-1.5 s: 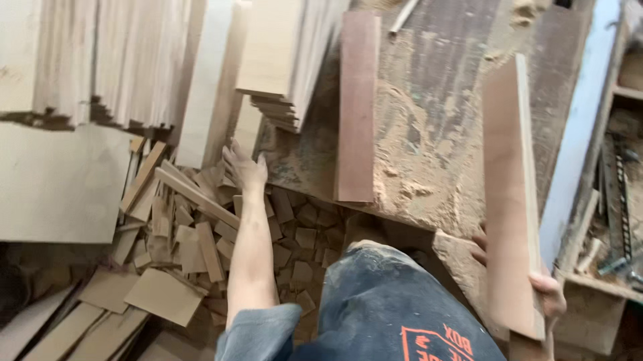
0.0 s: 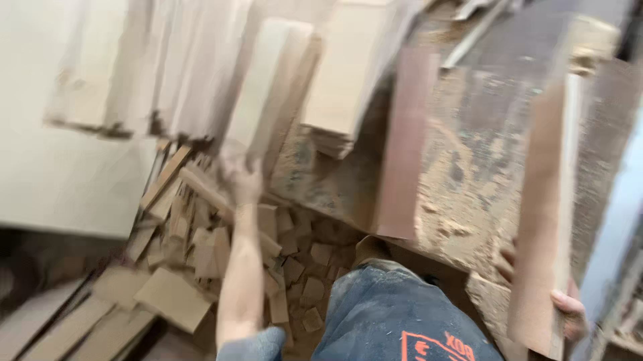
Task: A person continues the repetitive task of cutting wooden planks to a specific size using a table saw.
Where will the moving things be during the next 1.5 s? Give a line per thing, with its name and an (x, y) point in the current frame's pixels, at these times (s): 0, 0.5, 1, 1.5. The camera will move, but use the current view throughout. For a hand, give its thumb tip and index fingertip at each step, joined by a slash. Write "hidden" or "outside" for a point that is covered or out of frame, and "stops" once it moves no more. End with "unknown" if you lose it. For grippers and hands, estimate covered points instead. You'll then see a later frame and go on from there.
reddish-brown wooden plank: (545, 216) outside (597, 251) (592, 236)
left hand: (258, 162)/(239, 150) (590, 287)/(566, 250) (587, 242)/(567, 216) (569, 248)/(566, 221)
right hand: (573, 301)/(540, 244) outside/(609, 327) (580, 357)/(600, 337) (566, 343)/(575, 317)

